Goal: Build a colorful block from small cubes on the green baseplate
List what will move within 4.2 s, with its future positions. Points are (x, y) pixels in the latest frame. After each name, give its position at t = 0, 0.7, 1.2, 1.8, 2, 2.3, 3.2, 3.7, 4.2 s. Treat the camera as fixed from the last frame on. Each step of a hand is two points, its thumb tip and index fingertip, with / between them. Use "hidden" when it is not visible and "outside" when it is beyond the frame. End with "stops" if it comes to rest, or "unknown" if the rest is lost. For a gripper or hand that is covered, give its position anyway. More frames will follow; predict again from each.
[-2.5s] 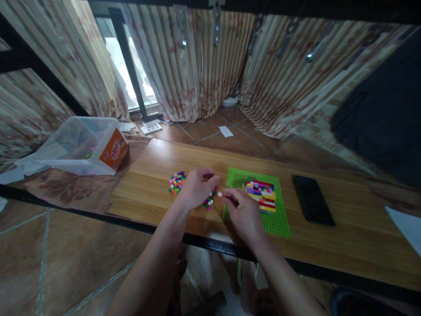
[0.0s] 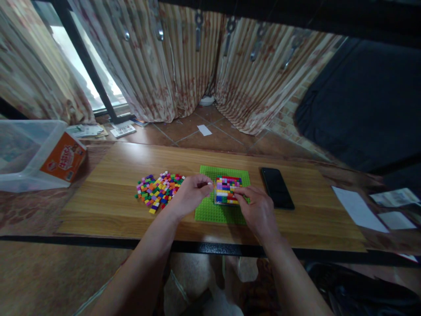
small white brick: (210, 183) (208, 183) (208, 183) (216, 187) (221, 188) (226, 191) hidden hidden hidden
left hand: (216, 187)/(213, 191) (214, 187)/(212, 191) (214, 187)/(212, 191) (218, 190)/(219, 194) (224, 192)/(225, 192) (230, 194)/(228, 196) (223, 188)/(219, 190) (221, 188)/(218, 191) (225, 192)/(224, 192)
right hand: (236, 194)/(231, 193) (239, 193)/(234, 192) (235, 188)/(242, 191) (238, 186)/(242, 186) (232, 188)/(229, 186) (226, 193)/(225, 194) (239, 192)/(238, 193) (235, 191)/(237, 191) (235, 191)/(237, 191)

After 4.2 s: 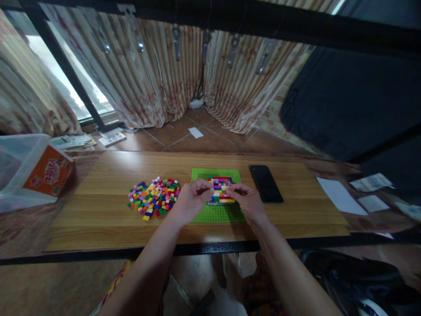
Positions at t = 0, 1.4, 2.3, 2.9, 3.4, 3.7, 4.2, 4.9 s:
left hand: (216, 193)/(215, 192) (210, 191)/(212, 192) (201, 191)/(205, 192) (154, 171)/(156, 170) (155, 176)/(158, 174) (158, 177)/(161, 176) (165, 180)/(169, 180) (169, 181)/(173, 182)
right hand: (227, 190)/(229, 190) (227, 194)/(226, 194) (224, 194)/(231, 192) (179, 213)/(178, 208) (172, 213)/(171, 206) (177, 211)/(172, 207) stops

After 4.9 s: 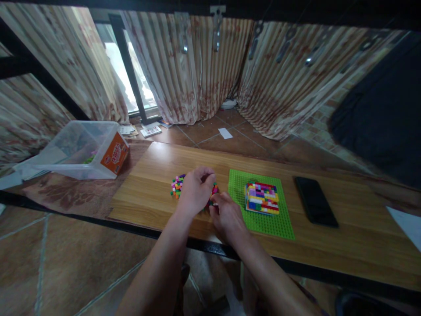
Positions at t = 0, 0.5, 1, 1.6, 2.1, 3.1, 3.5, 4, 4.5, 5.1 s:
handful of small green, white and pink bricks: hidden hidden hidden hidden (232, 190) (233, 195) (240, 198) (242, 199) (242, 199) (248, 203)
small white brick: hidden hidden hidden hidden hidden (282, 192) (277, 201) (272, 202) (273, 202) hidden
left hand: (214, 177)/(216, 178) (213, 177)/(215, 178) (215, 180)/(219, 182) (221, 173)/(227, 180) (225, 172)/(241, 177) (240, 183)/(244, 182) (245, 187)/(250, 186) (249, 187)/(253, 188) (251, 188)/(254, 189) (256, 194)/(262, 191)
right hand: (213, 207)/(208, 202) (214, 207)/(209, 202) (215, 206)/(210, 204) (225, 193)/(222, 189) (251, 188)/(244, 185) (285, 193)/(283, 194) (278, 203)/(277, 202) (273, 203)/(274, 203) (272, 204)/(277, 203) (269, 194)/(265, 192)

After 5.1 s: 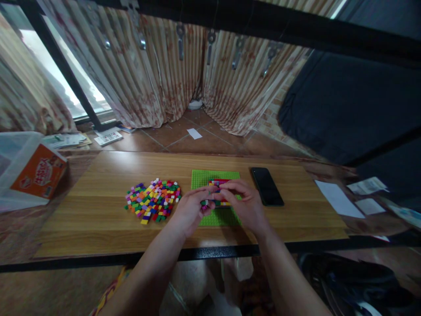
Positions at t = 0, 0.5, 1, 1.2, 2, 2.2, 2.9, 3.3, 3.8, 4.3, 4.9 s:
left hand: (212, 193)/(216, 190) (217, 192)/(221, 190) (211, 188)/(213, 188) (210, 188)/(212, 188) (207, 188)/(210, 188) (207, 187)/(209, 187) (200, 183)/(210, 187) (197, 177)/(212, 185) (200, 177)/(215, 186) (203, 192)/(203, 185) (205, 190)/(207, 186)
right hand: (223, 191)/(219, 189) (222, 192)/(218, 192) (241, 191)/(237, 189) (239, 194)/(232, 193) (233, 192)/(234, 195) (237, 189)/(236, 193) (230, 190)/(234, 193) (208, 204)/(205, 203) (209, 205)/(207, 209) (236, 189)/(231, 188) (235, 195)/(233, 194)

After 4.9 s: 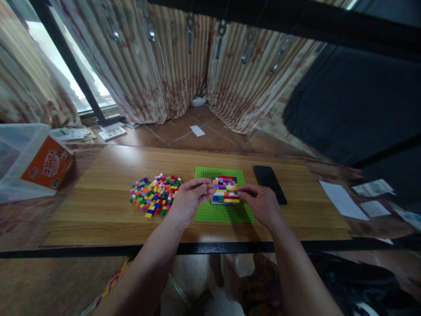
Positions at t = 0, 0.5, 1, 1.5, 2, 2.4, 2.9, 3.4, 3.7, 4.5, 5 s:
small white brick: hidden hidden hidden hidden (238, 188) (237, 195) (235, 196) hidden hidden hidden hidden
small green brick: hidden hidden hidden hidden hidden hidden hidden hidden (202, 194) (228, 196) (242, 197)
left hand: (209, 186)/(211, 182) (207, 186)/(210, 183) (212, 187)/(214, 185) (218, 187)/(220, 191) (212, 184)/(214, 184) (212, 186)/(213, 185) (217, 187)/(214, 187) (215, 186)/(214, 186) (205, 175)/(214, 182) (212, 175)/(227, 184) (208, 177)/(213, 180)
right hand: (238, 192)/(236, 191) (239, 187)/(238, 190) (234, 188)/(237, 192) (221, 194)/(217, 191) (237, 191)/(237, 191) (238, 197)/(238, 197) (235, 196)/(239, 196) (234, 193)/(237, 194) (233, 193)/(237, 195) (216, 200)/(213, 202) (242, 197)/(243, 197)

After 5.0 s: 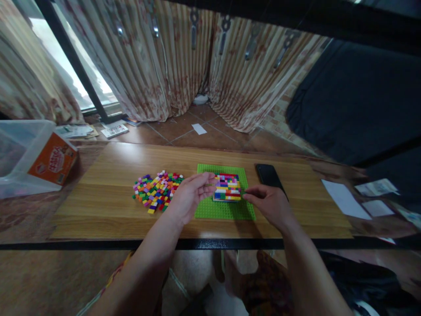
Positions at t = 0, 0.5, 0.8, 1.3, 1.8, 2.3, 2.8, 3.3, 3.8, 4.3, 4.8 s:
small yellow and purple brick piece: hidden hidden hidden hidden (152, 213) (152, 213) (152, 213) (156, 212) (185, 193) (208, 187) (217, 187)
left hand: (210, 174)/(215, 177) (210, 177)/(214, 178) (209, 177)/(214, 179) (206, 174)/(210, 177) (131, 161)/(134, 162) (120, 167)/(125, 171) (127, 169)/(130, 171) (137, 171)/(139, 172) (186, 198)/(187, 199) (211, 195)/(209, 193) (221, 193)/(221, 198)
right hand: (244, 195)/(245, 194) (240, 193)/(241, 190) (242, 187)/(241, 190) (237, 188)/(239, 192) (198, 201)/(199, 196) (164, 210)/(167, 199) (158, 214)/(152, 206) (156, 216)/(157, 211) (182, 197)/(184, 192) (210, 191)/(209, 194) (219, 187)/(218, 194)

